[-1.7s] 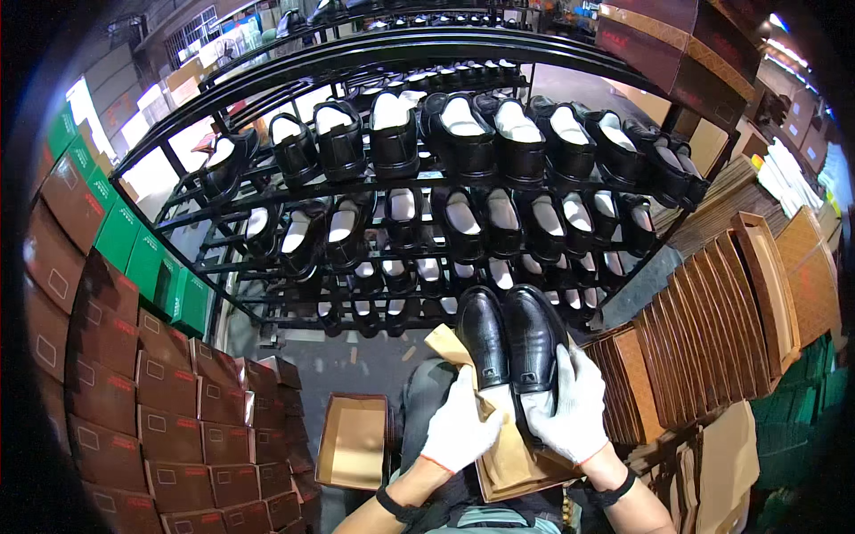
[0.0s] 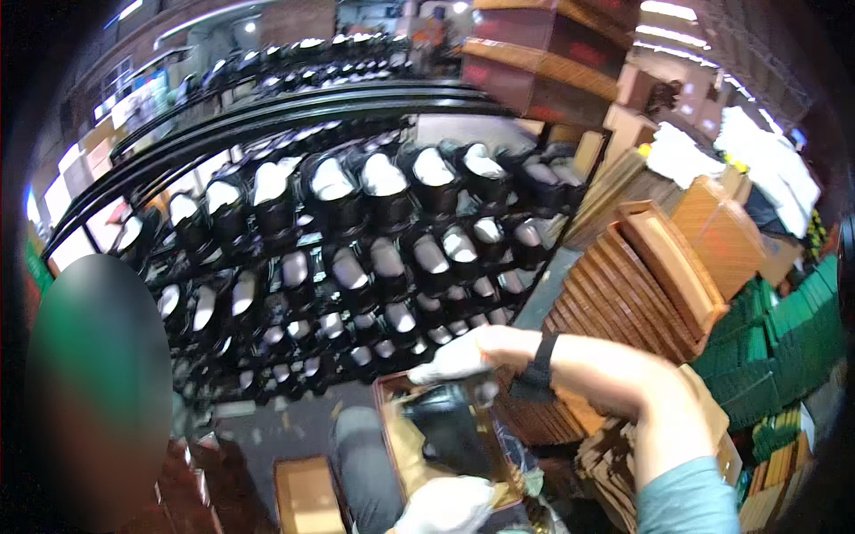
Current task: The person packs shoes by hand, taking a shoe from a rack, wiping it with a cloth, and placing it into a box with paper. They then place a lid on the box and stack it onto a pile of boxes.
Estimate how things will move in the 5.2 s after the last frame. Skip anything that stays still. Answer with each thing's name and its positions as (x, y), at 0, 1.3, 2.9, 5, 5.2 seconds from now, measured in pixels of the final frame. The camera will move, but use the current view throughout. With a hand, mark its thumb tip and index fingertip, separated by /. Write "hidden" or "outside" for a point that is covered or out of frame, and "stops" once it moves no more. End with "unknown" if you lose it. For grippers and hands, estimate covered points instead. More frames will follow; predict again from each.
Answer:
brown shoe box: (448, 447) (488, 462) hidden hidden hidden
orange patterned box lid: (672, 271) (491, 445) outside hidden hidden
brown shoe box: (310, 498) (310, 498) hidden (412, 434) (462, 460)
tan wrapping paper sheet: (693, 433) (693, 433) hidden (633, 429) (585, 437)
left hand: (493, 504)/(504, 477) (451, 477)/(426, 431) (724, 4)/outside (377, 483)/(384, 465) (430, 483)/(436, 458)
right hand: (453, 362)/(466, 366) (518, 458)/(534, 389) (764, 102)/(737, 70) (648, 423)/(655, 405) (574, 422)/(574, 407)

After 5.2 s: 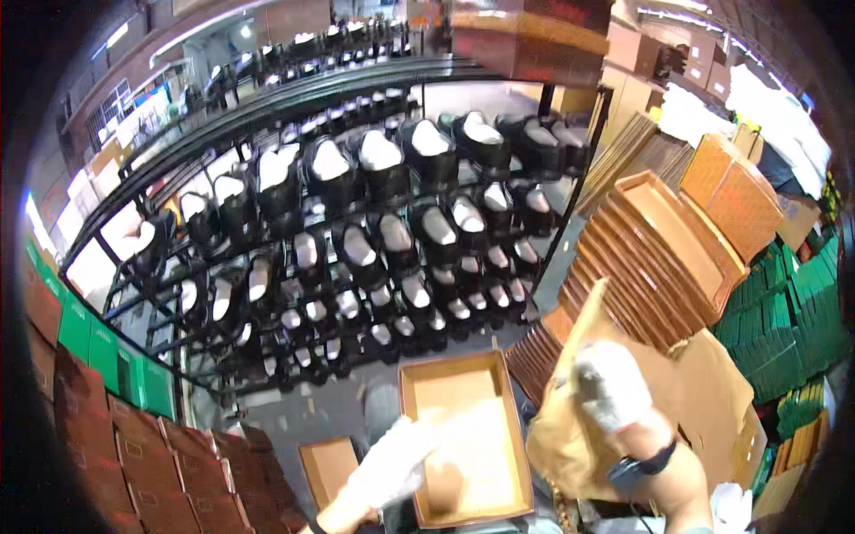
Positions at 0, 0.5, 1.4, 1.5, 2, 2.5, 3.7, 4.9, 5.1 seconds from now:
brown shoe box: (464, 438) (459, 437) (449, 434) (449, 434) (449, 434) (458, 428) (433, 426) hidden hidden
tan wrapping paper sheet: (588, 407) (450, 383) (444, 417) (460, 420) (443, 468) (443, 468) hidden hidden hidden
black leather loafer: (534, 144) (527, 147) (524, 343) (502, 350) hidden hidden hidden hidden hidden
black leather loafer: (570, 147) (563, 142) (550, 364) (535, 350) (479, 410) (486, 417) hidden hidden hidden
orange patterned box lid: (675, 240) (675, 240) (675, 240) (675, 240) (675, 240) (621, 292) (424, 412) hidden hidden
tan wrapping paper sheet: (715, 400) (715, 400) (715, 400) (715, 400) (715, 400) hidden hidden (659, 383) (551, 385)
left hand: (433, 464)/(437, 438) (389, 427)/(394, 433) (464, 438)/(462, 425) (493, 440)/(477, 424) (471, 423)/(455, 374) (443, 480)/(404, 440) (368, 405)/(355, 390) (601, 451)/(578, 373) (495, 400)/(493, 389)
right hand: (576, 391)/(573, 376) (533, 142)/(551, 128) (531, 398)/(536, 324) (530, 391)/(524, 312) (591, 291)/(591, 254) (691, 331)/(668, 311) (469, 358)/(480, 335) (648, 342)/(634, 353) (530, 240)/(528, 224)

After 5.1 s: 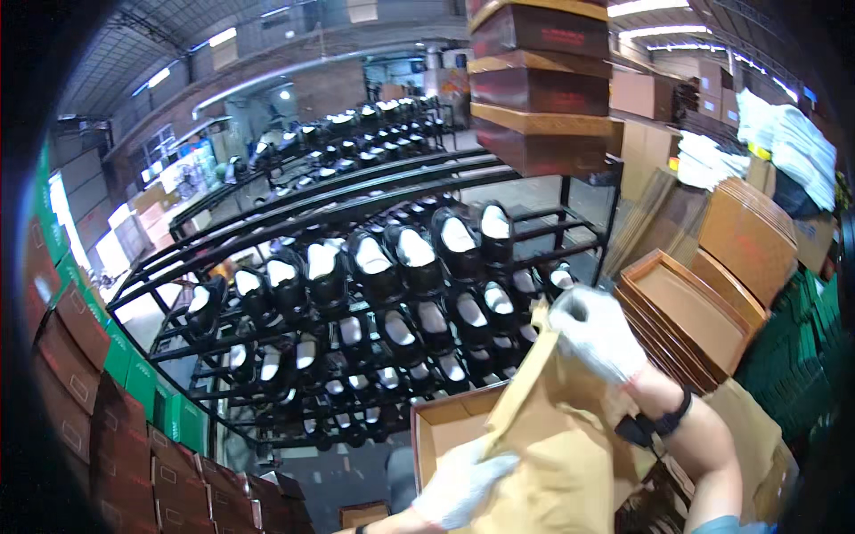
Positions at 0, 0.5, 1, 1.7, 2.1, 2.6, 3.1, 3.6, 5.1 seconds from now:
brown shoe box: (454, 434) (454, 434) (454, 434) (454, 434) (454, 434) (454, 434) (480, 506) (505, 482) hidden
tan wrapping paper sheet: (554, 447) (448, 446) (419, 454) (437, 462) (438, 506) (449, 528) hidden hidden hidden
black leather loafer: (457, 243) (475, 246) (522, 403) hidden hidden hidden hidden hidden hidden
black leather loafer: (494, 231) (508, 233) (551, 326) (464, 413) (493, 481) (499, 479) hidden hidden hidden
orange patterned box lid: (688, 307) (688, 307) (688, 307) (688, 307) (688, 307) (693, 296) (489, 480) (502, 466) hidden
brown shoe box: (363, 517) (363, 517) (363, 517) (363, 517) (363, 517) (363, 517) (363, 517) (363, 517) outside
left hand: (514, 459)/(516, 450) (405, 483)/(408, 474) (372, 470)/(380, 460) (527, 512)/(531, 470) (452, 459)/(444, 447) (477, 459)/(472, 419) outside/(420, 516) (463, 443)/(444, 401) outside
right hand: (549, 325)/(550, 309) (476, 239)/(490, 240) (576, 399)/(572, 385) (500, 381)/(466, 377) (447, 432)/(423, 403) (720, 352)/(705, 324) (558, 517)/(576, 469) (541, 440)/(542, 380) (633, 432)/(631, 425)

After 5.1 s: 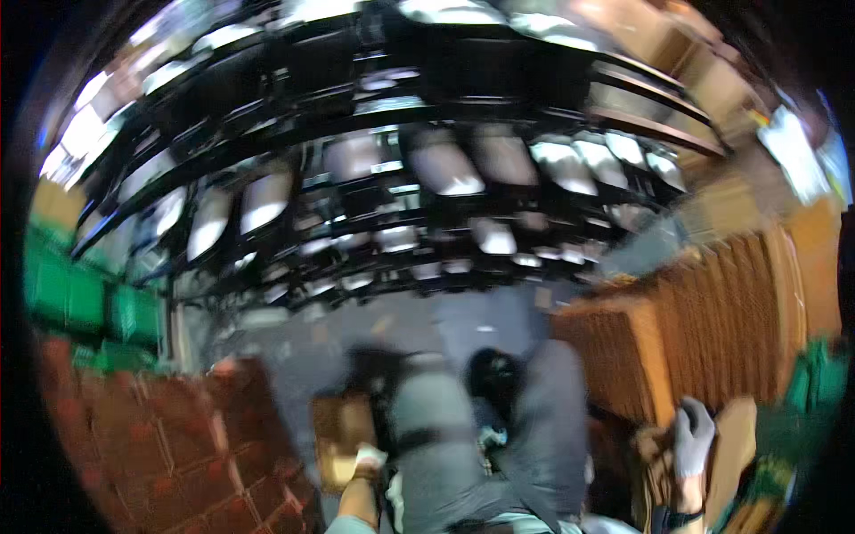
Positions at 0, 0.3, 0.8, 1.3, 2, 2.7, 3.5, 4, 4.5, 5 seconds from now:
brown shoe box: (345, 441) (367, 425) (524, 446) (493, 412) (493, 412) (493, 412) (565, 427) (579, 427) (556, 417) (510, 404)
tan wrapping paper sheet: (728, 447) (737, 459) (742, 458) (601, 431) (479, 417) (534, 423) (532, 422) hidden hidden hidden
black leather loafer: (458, 44) (458, 44) (458, 44) (458, 44) (621, 153) hidden hidden hidden hidden hidden
black leather loafer: (545, 56) (545, 56) (545, 56) (545, 56) (667, 179) (610, 477) (589, 436) hidden hidden hidden
orange patterned box lid: (798, 317) (798, 317) (798, 317) (798, 317) (798, 317) (798, 317) (771, 295) (580, 408) (555, 398) (511, 386)
left hand: (381, 447)/(372, 445) (400, 450)/(400, 436) (437, 468)/(454, 460) (539, 462)/(537, 436) (402, 443)/(406, 421) (583, 520)/(582, 500) (510, 469)/(494, 426) (533, 400)/(522, 347) (524, 405)/(506, 364) (486, 400)/(462, 357)
right hand: (693, 411)/(693, 400) (725, 467)/(729, 464) (732, 458)/(727, 462) (676, 263)/(691, 220) (652, 178)/(649, 179) (616, 444)/(610, 432) (783, 377)/(795, 364) (625, 471)/(648, 403) (647, 430)/(632, 357) (587, 447)/(606, 379)

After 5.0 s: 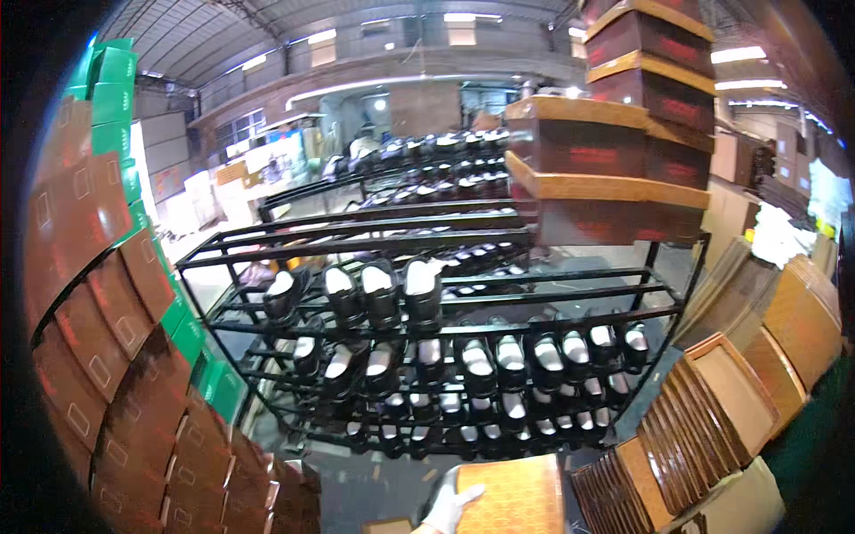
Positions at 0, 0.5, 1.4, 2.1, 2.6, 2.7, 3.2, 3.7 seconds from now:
brown shoe box: (508, 511) (500, 503) (589, 64) stops
orange patterned box lid: (508, 495) (497, 488) (591, 32) (591, 32) (591, 32) (591, 32) (591, 32) hidden
black leather loafer: (381, 292) (381, 292) hidden (380, 284) (386, 297) (389, 298) (382, 314) (396, 393)
left hand: (483, 488)/(472, 465) (466, 477)/(454, 455) (423, 178)/(423, 173) (401, 333)/(386, 320) (416, 329)/(373, 306) (414, 327)/(370, 307) (411, 343)/(365, 325) (412, 452)/(374, 435)
right hand: (565, 533)/(584, 488) outside/(546, 533) (578, 226)/(569, 207) (389, 306)/(389, 298) (378, 292)/(393, 283) (378, 293)/(393, 283) (387, 290)/(401, 267) (420, 418)/(404, 388)

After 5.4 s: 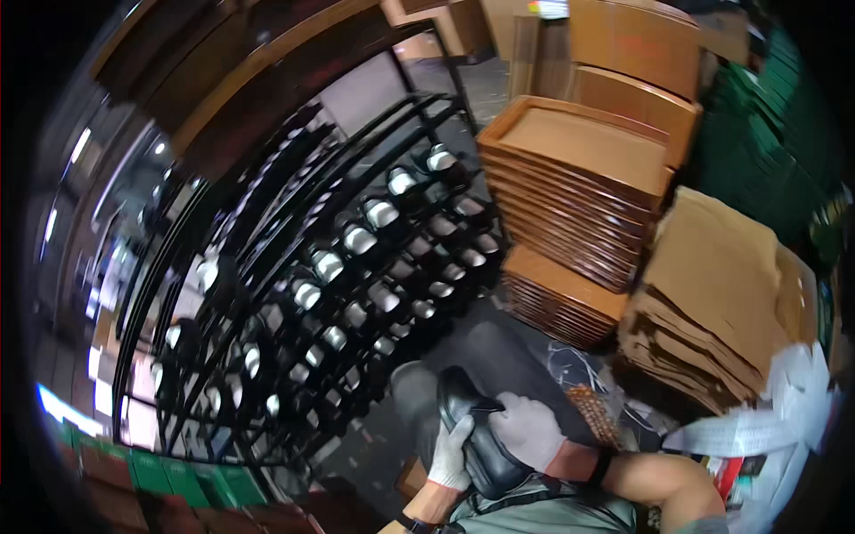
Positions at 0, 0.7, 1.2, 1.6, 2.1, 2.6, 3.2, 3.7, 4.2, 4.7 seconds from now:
black leather loafer: (478, 430) (456, 428) (468, 411) (450, 408) stops
white shoe insert: hidden hidden (478, 408) (452, 446) (483, 470) (488, 480) (505, 473) (497, 474) (488, 475) (494, 469)
left hand: (469, 420)/(463, 405) (439, 424)/(437, 407) (442, 428)/(421, 417) (427, 425)/(445, 411) (476, 433)/(479, 419) (482, 429)/(480, 427) (477, 420)/(479, 424) (485, 411)/(482, 419) (482, 418)/(484, 426) (492, 419)/(480, 426)
right hand: (497, 426)/(502, 425) (471, 418)/(471, 415) (524, 417)/(498, 391) (494, 431)/(483, 408) (481, 447)/(490, 450) (498, 472)/(495, 465) (523, 468)/(514, 469) (513, 469)/(503, 451) (497, 453)/(501, 452) (504, 446)/(493, 437)

